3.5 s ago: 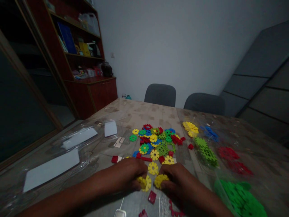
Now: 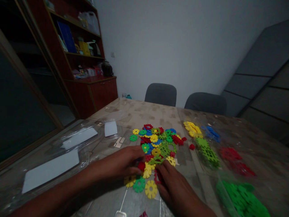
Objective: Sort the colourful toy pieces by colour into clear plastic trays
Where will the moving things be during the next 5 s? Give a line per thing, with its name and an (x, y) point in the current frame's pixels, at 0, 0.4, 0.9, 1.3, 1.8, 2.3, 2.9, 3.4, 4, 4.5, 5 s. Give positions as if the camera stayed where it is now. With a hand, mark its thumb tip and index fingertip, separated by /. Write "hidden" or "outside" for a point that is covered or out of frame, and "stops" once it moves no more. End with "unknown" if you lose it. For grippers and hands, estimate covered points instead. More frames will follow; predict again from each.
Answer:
small red square piece: (161, 186) (164, 181) (175, 177) (254, 153) hidden hidden hidden hidden hidden hidden hidden
small red square piece: (144, 215) (146, 210) (148, 204) (158, 182) (233, 140) hidden hidden hidden hidden hidden hidden
red toothed square frame: (158, 176) (163, 179) (173, 176) (253, 152) hidden hidden hidden hidden hidden hidden hidden
yellow flower disc: (151, 189) (151, 189) (151, 189) (151, 189) (151, 189) (151, 189) (153, 192) (166, 168) (167, 165) stops
yellow flower disc: (130, 180) (130, 180) (130, 180) (130, 180) (130, 180) (130, 180) (130, 176) (143, 175) (145, 173) (144, 168) (145, 168)
left hand: (141, 175)/(142, 169) outside (143, 214)/(149, 212) (155, 192)/(159, 184) (235, 150)/(232, 140) (170, 139)/(168, 140) (126, 183)/(133, 174) (142, 179)/(148, 172) (139, 178)/(140, 172) (144, 170)/(144, 171) (146, 171)/(143, 172)
right hand: (160, 185)/(154, 174) (166, 190)/(163, 179) (177, 185)/(171, 178) (244, 155)/(243, 154) (270, 146)/(263, 146) (225, 164)/(215, 157) (157, 209)/(150, 187) (170, 175)/(163, 169) (171, 171)/(169, 164) (170, 169)/(170, 170) (169, 166)/(168, 169)

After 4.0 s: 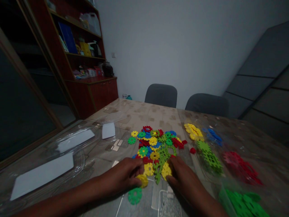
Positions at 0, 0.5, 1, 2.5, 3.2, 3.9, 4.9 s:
lime green triangular piece: (158, 171) (158, 171) (158, 171) (158, 171) (158, 171) (158, 170) (168, 171)
yellow flower disc: (166, 171) (168, 170) (167, 169) (208, 126) hidden hidden hidden
yellow flower disc: (142, 180) (141, 175) (142, 175) (207, 126) hidden hidden hidden
small red pieces: hidden hidden hidden hidden (145, 160) (139, 160) (147, 167)
left hand: (136, 185)/(137, 178) (142, 175)/(142, 177) (144, 177)/(140, 178) (142, 169)/(144, 174) (138, 164)/(144, 153) (143, 165)/(148, 158) (149, 172)/(152, 167)
right hand: (171, 177)/(168, 169) (169, 174)/(170, 175) (168, 171)/(168, 174) (204, 125)/(204, 125) (169, 168)/(160, 161) (162, 171)/(158, 167) (172, 177)/(169, 169)

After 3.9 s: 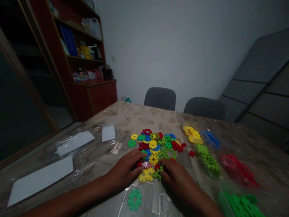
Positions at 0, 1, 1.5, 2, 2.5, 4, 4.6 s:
lime green triangular piece: (158, 173) (171, 175) (181, 190) (167, 193) stops
small red pieces: (140, 163) (147, 170) (158, 156) (142, 154) (139, 151) (237, 151) hidden
left hand: (143, 169)/(148, 161) (149, 175)/(152, 170) (162, 163)/(161, 158) (144, 157)/(145, 155) (142, 155)/(144, 153) (238, 148)/(233, 146) (150, 136)/(150, 132)
right hand: (162, 174)/(157, 171) (172, 180)/(169, 172) (174, 194)/(170, 184) (163, 171)/(162, 174) (150, 167)/(146, 167) (261, 156)/(259, 162) (206, 167)/(196, 164)

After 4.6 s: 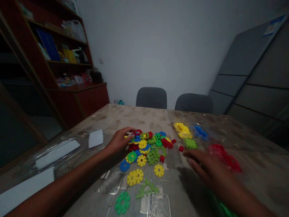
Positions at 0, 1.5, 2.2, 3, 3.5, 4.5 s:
heap of colourful toy pieces: (147, 148) (143, 152) (139, 170) (137, 171) (139, 169) (139, 169)
lime green lattice pieces: (154, 156) (154, 156) hidden hidden (158, 185) (157, 187)
left hand: (138, 136)/(139, 133) (140, 138)/(143, 136) (133, 148)/(137, 147) (126, 155)/(133, 154) (126, 157)/(133, 159) outside/(141, 210)
right hand: (190, 160)/(182, 158) (152, 137)/(154, 136) (154, 197)/(153, 167) (157, 167)/(153, 167) (162, 179)/(156, 172) (166, 203)/(156, 171)

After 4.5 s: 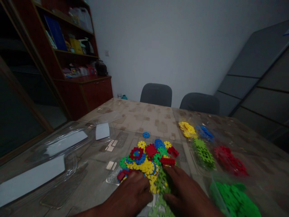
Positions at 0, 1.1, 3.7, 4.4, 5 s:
lime green triangular piece: (160, 210) (156, 211) (200, 148) hidden hidden
lime green lattice pieces: (163, 182) (166, 186) (201, 148) (206, 150) (205, 151)
left hand: outside/(146, 203) (151, 215)/(146, 212) (143, 162)/(144, 165) (143, 160)/(145, 164) (141, 157)/(144, 160)
right hand: (171, 198)/(161, 167) (176, 183)/(172, 186) (203, 147)/(196, 138) (218, 152)/(213, 147) (211, 147)/(206, 144)

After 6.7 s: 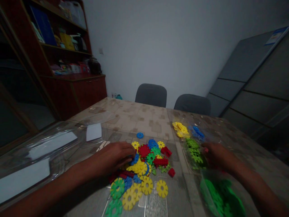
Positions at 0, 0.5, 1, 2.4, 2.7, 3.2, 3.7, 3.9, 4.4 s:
yellow flower disc: (147, 185) (147, 185) (147, 185) (149, 189) (152, 179) (162, 187) (161, 186) (160, 183) (151, 176)
yellow flower discs: (140, 168) (140, 168) hidden (138, 176) (139, 175) stops
right hand: (201, 152)/(202, 153) (162, 182)/(155, 177) (147, 177)/(143, 164) (154, 196)/(148, 182) (156, 184)/(152, 184) (171, 191)/(165, 187) (170, 192)/(162, 182) (166, 188)/(161, 184) (152, 182)/(148, 175)

